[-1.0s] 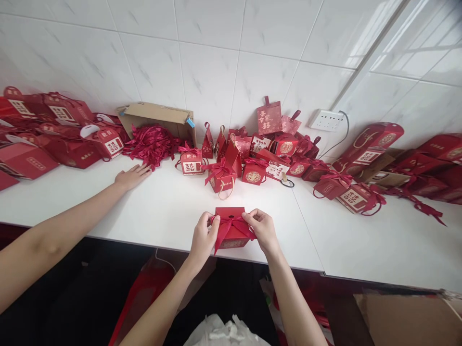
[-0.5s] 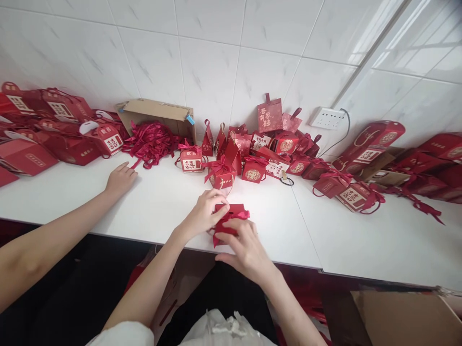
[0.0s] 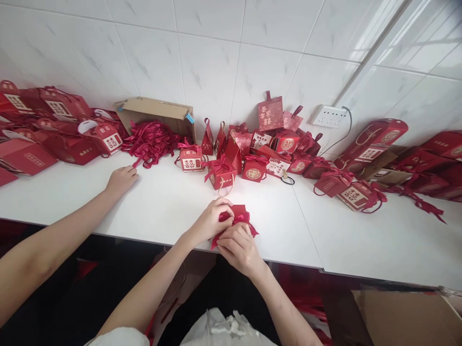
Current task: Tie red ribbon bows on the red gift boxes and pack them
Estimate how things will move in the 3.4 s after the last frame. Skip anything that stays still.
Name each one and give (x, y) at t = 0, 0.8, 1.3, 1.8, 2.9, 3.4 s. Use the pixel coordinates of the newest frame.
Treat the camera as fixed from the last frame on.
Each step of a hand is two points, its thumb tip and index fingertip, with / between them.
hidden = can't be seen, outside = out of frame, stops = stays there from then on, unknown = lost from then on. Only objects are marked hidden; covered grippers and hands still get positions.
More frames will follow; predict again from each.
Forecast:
left hand: (231, 218)/(232, 220) (232, 219)/(232, 220) (233, 219)/(233, 220) (222, 210)/(216, 220) (220, 208)/(216, 221) (216, 205)/(215, 212)
right hand: (220, 241)/(218, 245) (251, 230)/(256, 241) (262, 221)/(262, 229) (240, 212)/(249, 223) (247, 209)/(251, 222) (236, 230)/(240, 223)

